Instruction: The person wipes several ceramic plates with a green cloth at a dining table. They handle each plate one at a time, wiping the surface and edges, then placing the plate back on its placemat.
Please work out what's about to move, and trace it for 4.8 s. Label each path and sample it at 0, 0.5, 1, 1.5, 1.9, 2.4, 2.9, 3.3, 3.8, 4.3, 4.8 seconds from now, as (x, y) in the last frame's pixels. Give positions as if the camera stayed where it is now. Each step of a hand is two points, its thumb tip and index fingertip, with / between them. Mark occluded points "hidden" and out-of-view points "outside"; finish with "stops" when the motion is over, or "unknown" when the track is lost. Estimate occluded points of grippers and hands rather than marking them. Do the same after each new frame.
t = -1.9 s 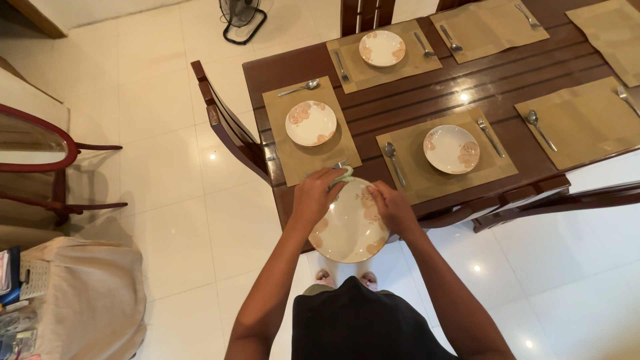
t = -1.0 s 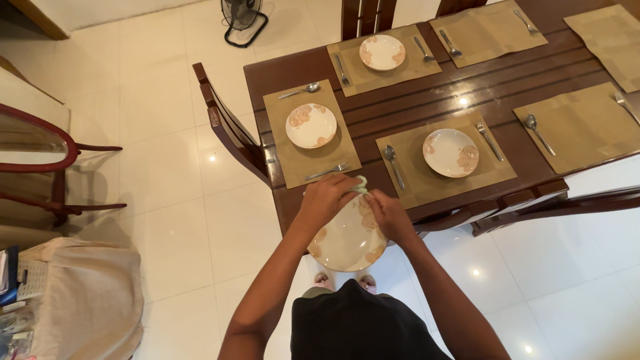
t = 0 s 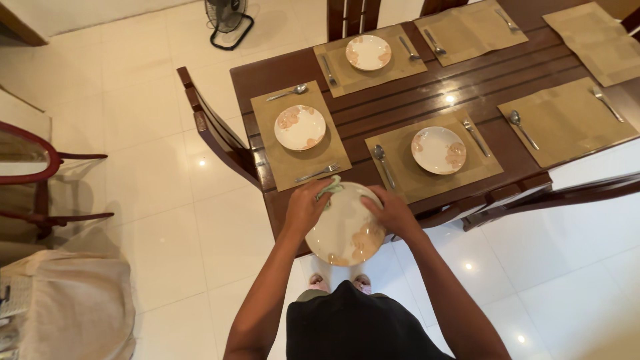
white ceramic plate with orange flowers: (346, 224) (358, 209) (363, 197) (374, 204) (428, 224) (555, 247) outside outside outside (589, 112) (567, 119)
green cloth: (329, 188) (327, 188) (310, 205) (329, 218) (372, 229) (493, 239) (588, 231) (638, 177) (624, 134) (567, 139) (550, 138)
left hand: (331, 192)/(331, 178) (329, 191)/(323, 174) (301, 193)/(305, 183) (338, 196)/(340, 186) (387, 202)/(393, 195) (517, 215)/(517, 206) (618, 206)/(610, 199) outside (634, 112)/(618, 108) (566, 116)/(557, 115) (548, 121)/(540, 120)
right hand: (364, 200)/(364, 191) (386, 184)/(383, 191) (402, 185)/(395, 194) (419, 197)/(408, 211) (475, 233)/(463, 231) (607, 274)/(595, 266) outside outside outside (612, 107)/(606, 107) (584, 115)/(581, 116)

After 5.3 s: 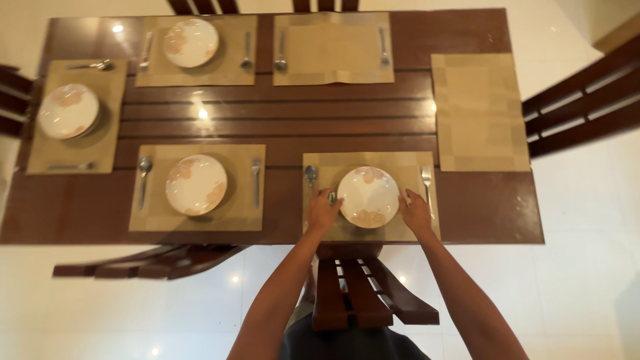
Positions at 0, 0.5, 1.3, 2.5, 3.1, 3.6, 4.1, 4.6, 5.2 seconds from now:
green cloth: (332, 199) (309, 224) (99, 359) outside outside outside outside outside (72, 82)
left hand: (340, 201)/(332, 191) (303, 235)/(305, 211) outside/(79, 349) outside outside outside outside outside (65, 89)/(77, 78)
right hand: (400, 196)/(407, 189) (343, 230)/(340, 204) (141, 354)/(124, 322) outside outside outside outside outside/(7, 94) (56, 121)/(73, 128)

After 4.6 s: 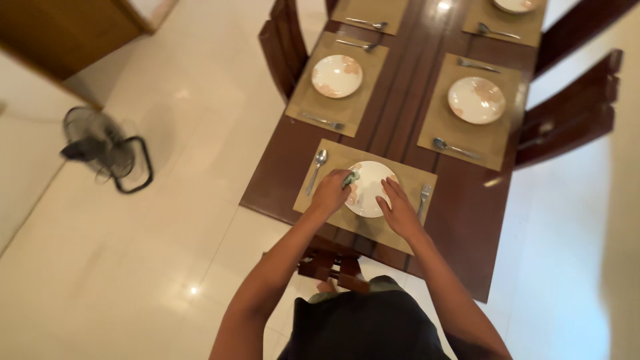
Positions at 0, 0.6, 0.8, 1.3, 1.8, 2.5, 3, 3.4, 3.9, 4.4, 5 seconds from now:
white ceramic plate with orange flowers: (370, 188) (370, 188) (368, 188) (367, 190) (360, 185) (351, 188) (357, 181) (356, 183) (355, 181) (366, 183) (372, 178)
green cloth: (350, 180) (343, 174) (342, 175) (342, 171) (347, 154) (360, 163) (375, 173) (373, 170) (378, 173) (361, 175) (376, 203)
left hand: (349, 186)/(351, 171) (349, 181)/(339, 171) (345, 180)/(341, 172) (343, 176)/(344, 166) (349, 161)/(341, 152) (361, 178)/(369, 161) (380, 187)/(384, 167) (371, 183)/(378, 162) (382, 189)/(382, 166) (357, 187)/(359, 168) (369, 217)/(376, 201)
right hand: (378, 199)/(384, 182) (388, 189)/(399, 177) (393, 191)/(396, 181) (388, 185)/(394, 185) (389, 186)/(391, 181) (388, 184)/(379, 178) (398, 181)/(386, 173) (400, 182)/(388, 174) (398, 180)/(385, 172) (413, 181)/(395, 180) (423, 175)/(406, 173)

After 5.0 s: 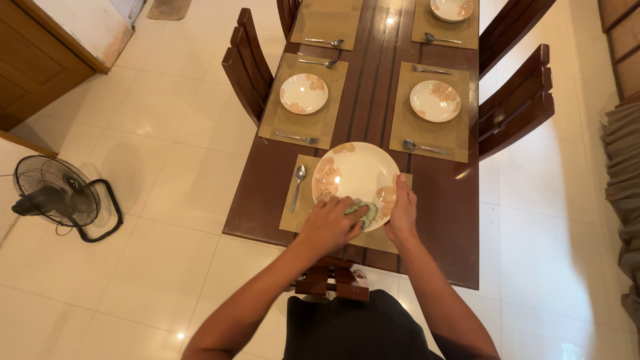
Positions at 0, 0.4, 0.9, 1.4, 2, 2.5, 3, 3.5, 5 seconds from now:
white ceramic plate with orange flowers: (356, 187) (354, 187) (347, 193) (354, 188) (348, 187) (352, 191) (339, 191) (352, 190) (359, 181)
green cloth: (364, 210) (332, 183) (369, 192) (338, 171) (369, 199) (333, 181) (365, 194) (334, 180) (332, 192)
left hand: (359, 224)/(364, 208) (333, 195)/(327, 175) (377, 206)/(381, 184) (335, 183)/(332, 162) (368, 210)/(374, 190) (332, 194)/(330, 175) (363, 206)/(367, 184) (335, 194)/(329, 174) (334, 204)/(326, 185)
right hand: (403, 176)/(387, 177) (398, 178)/(381, 180) (394, 182)/(376, 180) (397, 179)/(380, 179) (393, 179)/(376, 177) (395, 181)/(381, 184) (384, 179)/(366, 179) (395, 179)/(379, 181) (402, 177)/(385, 178)

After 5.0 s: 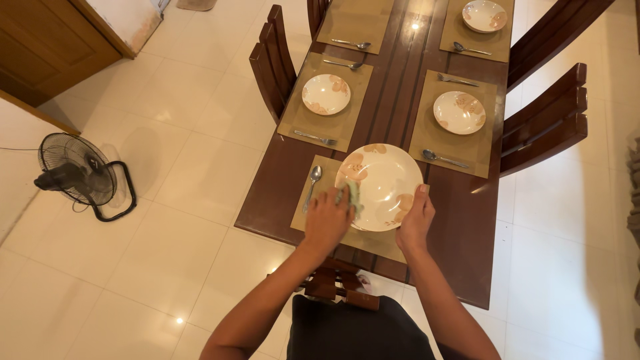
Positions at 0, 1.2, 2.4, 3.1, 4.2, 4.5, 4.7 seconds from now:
white ceramic plate with orange flowers: (379, 187) (383, 193) (361, 234) (382, 201) (360, 241) (372, 212) (373, 209)
green cloth: (350, 196) (339, 182) (377, 190) (339, 196) (384, 205) (353, 176) (345, 177)
left hand: (351, 208)/(345, 188) (348, 191)/(337, 188) (373, 198)/(370, 185) (348, 206)/(342, 189) (370, 206)/(375, 200) (356, 179)/(348, 172) (345, 180)/(341, 175)
right hand: (423, 187)/(405, 187) (428, 189)/(409, 191) (390, 203)/(379, 204) (427, 201)/(409, 196) (379, 210)/(376, 208) (408, 209)/(409, 196) (412, 206)/(403, 198)

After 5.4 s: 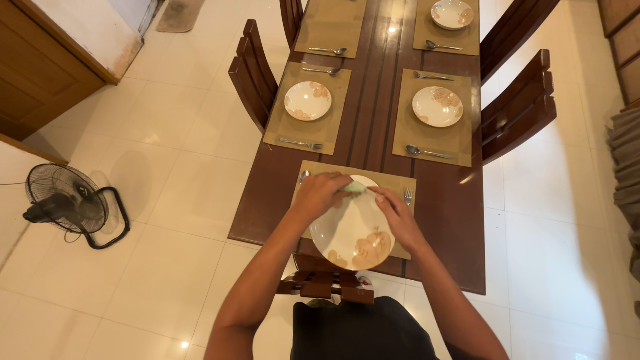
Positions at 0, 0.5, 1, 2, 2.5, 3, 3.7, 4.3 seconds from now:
white ceramic plate with orange flowers: (353, 230) (360, 206) (355, 233) (359, 225) (357, 219) (355, 228) (363, 227) (363, 211)
green cloth: (353, 188) (329, 182) (351, 190) (343, 186) (341, 182) (342, 188) (344, 194) (329, 200)
left hand: (348, 193)/(348, 183) (332, 183)/(327, 180) (349, 195)/(346, 185) (343, 193)/(337, 185) (343, 186)/(338, 179) (343, 193)/(337, 186) (344, 194)/(346, 186) (321, 169)/(333, 178)
right hand: (379, 198)/(370, 192) (401, 196)/(386, 197) (382, 197)/(372, 204) (389, 194)/(376, 200) (389, 197)/(380, 192) (386, 192)/(376, 196) (381, 191)/(377, 188) (378, 196)/(360, 194)

